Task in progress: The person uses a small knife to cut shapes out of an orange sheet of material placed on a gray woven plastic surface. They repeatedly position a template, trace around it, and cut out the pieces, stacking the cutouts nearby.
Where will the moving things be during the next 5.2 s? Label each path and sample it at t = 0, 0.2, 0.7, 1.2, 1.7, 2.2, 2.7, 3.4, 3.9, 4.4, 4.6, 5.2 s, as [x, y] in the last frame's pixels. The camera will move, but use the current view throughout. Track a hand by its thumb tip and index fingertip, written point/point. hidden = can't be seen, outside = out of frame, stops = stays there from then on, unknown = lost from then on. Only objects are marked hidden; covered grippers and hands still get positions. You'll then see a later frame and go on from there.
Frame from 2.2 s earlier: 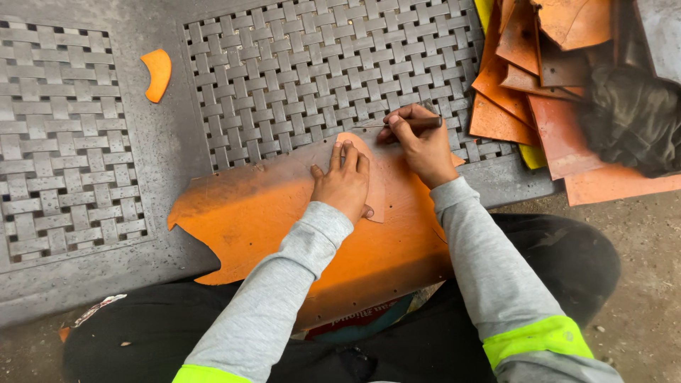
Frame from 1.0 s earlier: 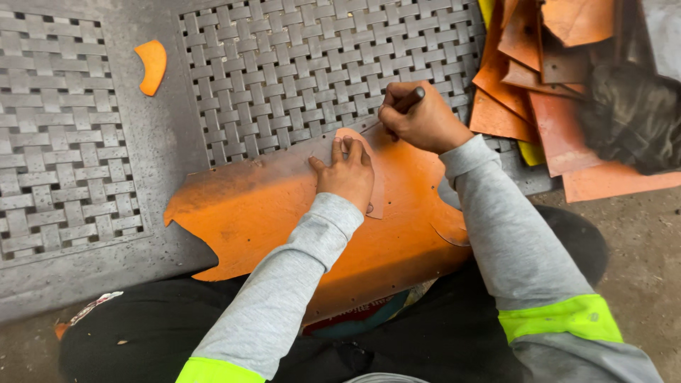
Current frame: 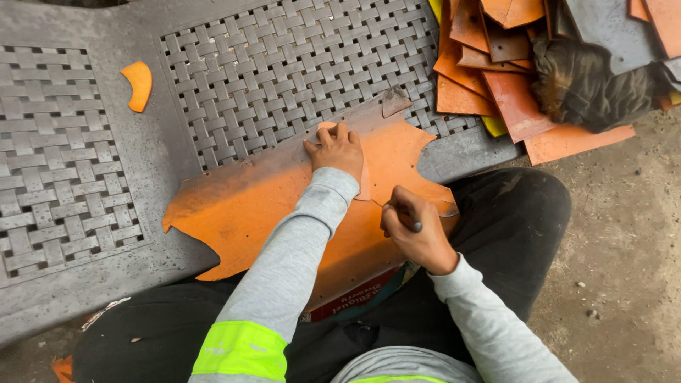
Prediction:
awl with dark wooden handle: [401, 216] [418, 222] [347, 225] [349, 219] [350, 214] [349, 208] [355, 204] [394, 203] [479, 86] [317, 76] [316, 77] [309, 83]
curved notched orange template: [353, 161] [355, 159] [346, 148] [344, 145] [344, 145] [345, 143] [343, 143] [343, 142] [348, 142] [358, 143] stops
left hand: [349, 163]/[346, 138] [349, 180]/[348, 139] [348, 149]/[349, 122] [348, 148]/[348, 119] [349, 149]/[348, 119] [351, 145]/[348, 118] [354, 139]/[347, 117] [348, 143]/[341, 116] [358, 148]/[343, 125] [391, 147]/[371, 127] [391, 147]/[375, 130] [382, 148]/[360, 127]
right hand: [387, 205]/[392, 214] [396, 216]/[400, 218] [342, 220]/[341, 201] [342, 209]/[341, 192] [341, 204]/[341, 190] [339, 200]/[344, 192] [343, 197]/[348, 198] [384, 201]/[379, 205] [441, 84]/[434, 81] [307, 92]/[317, 90] [308, 92]/[317, 91] [307, 101]/[314, 95]

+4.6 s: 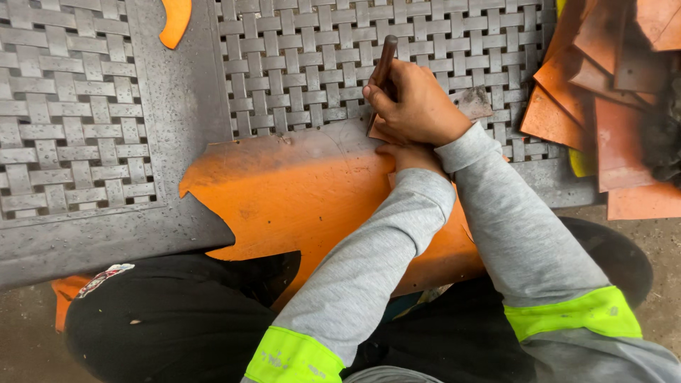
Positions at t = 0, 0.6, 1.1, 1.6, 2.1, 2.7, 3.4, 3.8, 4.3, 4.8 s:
awl with dark wooden handle: [380, 76] [370, 80] [469, 51] [426, 140] [417, 146] [413, 143] [404, 154] [379, 170] [417, 145] [422, 137]
curved notched orange template: [399, 150] [398, 153] [393, 151] [400, 162] [400, 165] [395, 159] [396, 162] [394, 157] [399, 163] [400, 161]
left hand: [436, 163]/[420, 139] [427, 164]/[407, 134] [404, 146]/[391, 129] [392, 206]/[371, 117] [391, 210]/[373, 121] [390, 206]/[368, 116] [390, 209]/[378, 129] [389, 196]/[379, 128] [391, 209]/[379, 130] [393, 209]/[381, 129]
right hand: [367, 91]/[376, 90] [362, 100]/[371, 94] [438, 62]/[444, 69] [411, 143]/[412, 139] [397, 148]/[396, 142] [395, 146]/[394, 141] [393, 158]/[399, 151] [377, 175]/[384, 161] [398, 143]/[407, 156] [404, 141]/[417, 151]

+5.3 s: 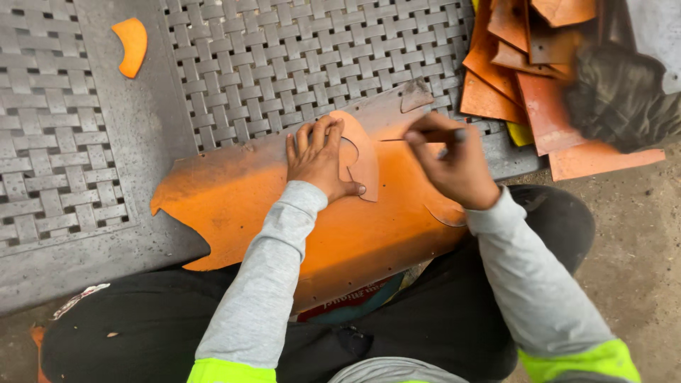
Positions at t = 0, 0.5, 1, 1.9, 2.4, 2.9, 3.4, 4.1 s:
awl with dark wooden handle: [429, 137] [431, 138] [428, 146] [424, 157] [415, 154] stops
curved notched orange template: [363, 152] [338, 143] [296, 170] [402, 154] [395, 144] [389, 142] stops
left hand: [360, 195]/[338, 121] [337, 190]/[329, 170] [296, 213]/[286, 189] [365, 115]/[382, 112] [347, 118]/[360, 99] [353, 117]/[363, 98] stops
right hand: [407, 139]/[409, 141] [428, 125]/[424, 116] [427, 139]/[422, 130] [417, 184]/[413, 160] [412, 196]/[403, 159] [403, 199]/[397, 156] stops

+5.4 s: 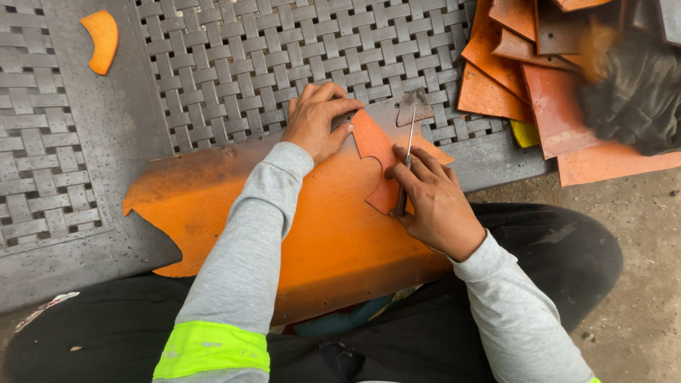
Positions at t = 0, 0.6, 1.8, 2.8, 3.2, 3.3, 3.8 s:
awl with dark wooden handle: [406, 168] [407, 167] [407, 166] [405, 165] [411, 169] [424, 160] [427, 107]
left hand: [351, 131]/[360, 108] [350, 129]/[360, 107] [352, 129]/[361, 108] [352, 136]/[361, 128] [385, 187]/[373, 129] [384, 186]/[373, 127] [390, 197]/[376, 134]
right hand: [397, 213]/[392, 172] [398, 214]/[392, 172] [389, 217]/[392, 174] [389, 218]/[391, 172] [400, 217]/[396, 164] [411, 194]/[409, 144] [410, 99]/[405, 99]

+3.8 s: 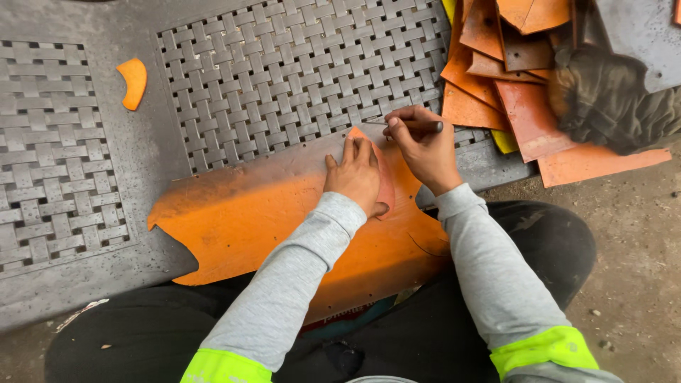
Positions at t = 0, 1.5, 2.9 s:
awl with dark wooden handle: [411, 126] [395, 127] [422, 271]
curved notched orange template: [380, 170] [385, 174] [390, 180]
right hand: [394, 119]/[390, 119] [379, 116]/[396, 131] [404, 252]/[403, 266]

